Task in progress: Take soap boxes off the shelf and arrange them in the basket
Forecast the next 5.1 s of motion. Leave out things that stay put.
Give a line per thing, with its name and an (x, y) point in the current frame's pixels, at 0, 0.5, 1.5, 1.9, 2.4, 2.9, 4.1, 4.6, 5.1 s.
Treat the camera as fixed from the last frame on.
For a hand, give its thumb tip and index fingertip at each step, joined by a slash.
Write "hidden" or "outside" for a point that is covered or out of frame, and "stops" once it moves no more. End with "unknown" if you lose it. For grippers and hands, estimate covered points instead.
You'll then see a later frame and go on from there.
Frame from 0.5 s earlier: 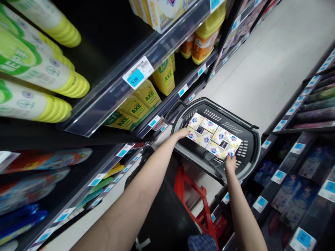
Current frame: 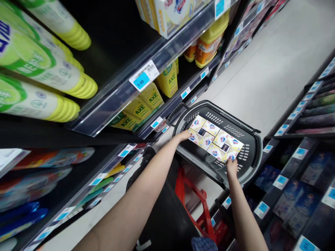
white and yellow soap box: (230, 155) (227, 163) stops
white and yellow soap box: (175, 13) (175, 13) (158, 36) hidden hidden hidden hidden hidden hidden
right hand: (230, 158)/(231, 158) (232, 126)/(240, 121) (154, 5)/(168, 27) unknown

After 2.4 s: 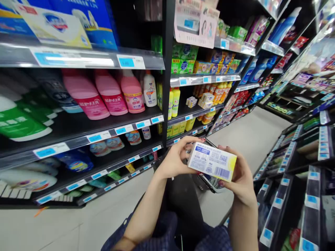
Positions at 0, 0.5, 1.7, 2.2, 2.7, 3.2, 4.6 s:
white and yellow soap box: (212, 162) (209, 171) (216, 163) (225, 169) (223, 169) (211, 167) (200, 156)
left hand: (203, 175)/(201, 142) (197, 185)/(197, 152) (205, 164)/(220, 171) (226, 188)/(212, 161) (221, 176)/(211, 158) (212, 164)/(212, 156) (209, 181)/(206, 180)
right hand: (217, 180)/(224, 151) (215, 191)/(219, 160) (228, 163)/(223, 157) (232, 168)/(213, 155) unknown

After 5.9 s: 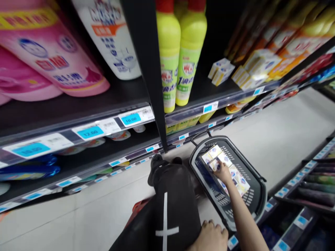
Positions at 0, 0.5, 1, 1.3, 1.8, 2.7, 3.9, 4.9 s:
white and yellow soap box: (224, 73) (224, 73) (238, 82) (275, 203) hidden hidden hidden (243, 168)
right hand: (214, 171)/(217, 161) (222, 86)/(227, 76) (246, 85)/(251, 81) (293, 203)/(294, 195) unknown

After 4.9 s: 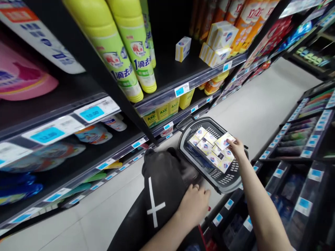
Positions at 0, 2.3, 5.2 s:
white and yellow soap box: (183, 49) (186, 39) hidden
right hand: (226, 140)/(230, 138) (174, 53)/(177, 46) unknown

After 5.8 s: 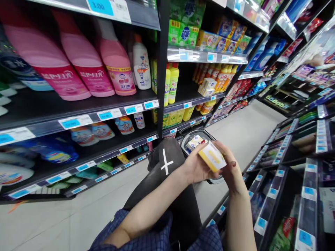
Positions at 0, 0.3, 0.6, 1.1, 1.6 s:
white and yellow soap box: (212, 158) (210, 172) (212, 164) (210, 177) (214, 165)
left hand: (207, 141)/(222, 154) (213, 151)/(221, 172) (203, 140)/(221, 165) (215, 172)/(208, 164) (206, 169)/(203, 165)
right hand: (234, 161)/(217, 143) (225, 192)/(219, 158) (215, 179)/(222, 160) (207, 184)/(212, 174) (212, 167)/(215, 168)

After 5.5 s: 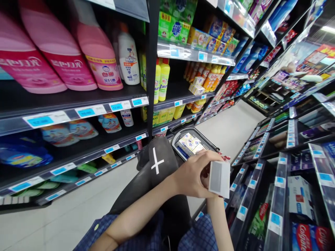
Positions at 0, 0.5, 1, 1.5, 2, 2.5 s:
white and yellow soap box: (219, 178) (217, 180) (208, 159) (198, 153) (204, 157) (207, 160)
left hand: (224, 198)/(226, 164) (224, 199)/(228, 167) (218, 173)/(209, 148) (198, 140)/(195, 140) (195, 141)/(214, 149) (188, 141)/(210, 143)

